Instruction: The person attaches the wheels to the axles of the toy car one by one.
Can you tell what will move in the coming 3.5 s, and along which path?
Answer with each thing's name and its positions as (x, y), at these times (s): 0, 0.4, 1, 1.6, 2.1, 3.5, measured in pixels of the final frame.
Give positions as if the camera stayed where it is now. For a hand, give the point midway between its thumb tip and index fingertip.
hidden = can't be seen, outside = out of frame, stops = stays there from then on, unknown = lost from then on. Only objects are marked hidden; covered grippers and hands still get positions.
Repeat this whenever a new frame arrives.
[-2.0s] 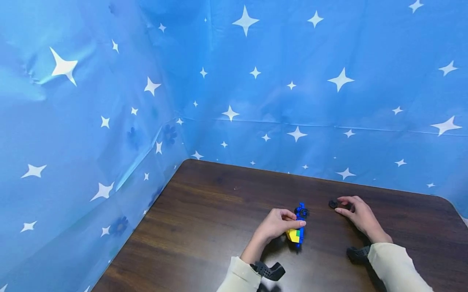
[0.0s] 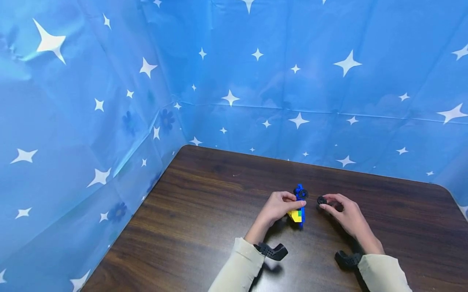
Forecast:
blue and yellow toy car: (299, 208) (298, 203) (301, 201) (301, 202) (300, 201) (295, 199)
small black toy wheel: (322, 201) (315, 203) (306, 210) (306, 210) (305, 211) hidden
right hand: (311, 197) (305, 200) (297, 206) (297, 207) (295, 207) (304, 204)

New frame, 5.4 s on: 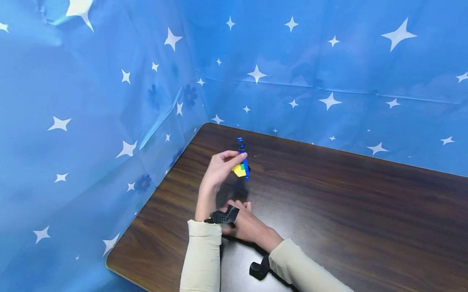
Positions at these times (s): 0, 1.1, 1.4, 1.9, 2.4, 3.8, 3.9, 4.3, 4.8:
blue and yellow toy car: (242, 162) (224, 165) (231, 167) (259, 174) (276, 181) (286, 181) (286, 180) (293, 180) (302, 184)
small black toy wheel: hidden hidden (237, 223) (289, 213) (290, 213) (314, 207) (314, 208) (311, 198) (308, 193)
left hand: (242, 154) (220, 158) (228, 159) (255, 167) (271, 171) (281, 172) (281, 171) (288, 172) (296, 176)
right hand: (215, 214) (204, 224) (231, 217) (280, 208) (277, 208) (304, 203) (305, 202) (303, 195) (299, 190)

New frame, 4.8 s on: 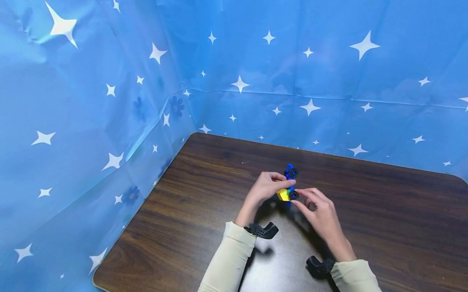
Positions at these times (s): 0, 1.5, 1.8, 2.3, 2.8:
blue and yellow toy car: (288, 187) (292, 188) (294, 189) (300, 187) (310, 200)
left hand: (282, 179) (285, 180) (288, 181) (293, 181) (300, 196)
right hand: (285, 193) (290, 194) (292, 194) (295, 194) (340, 199)

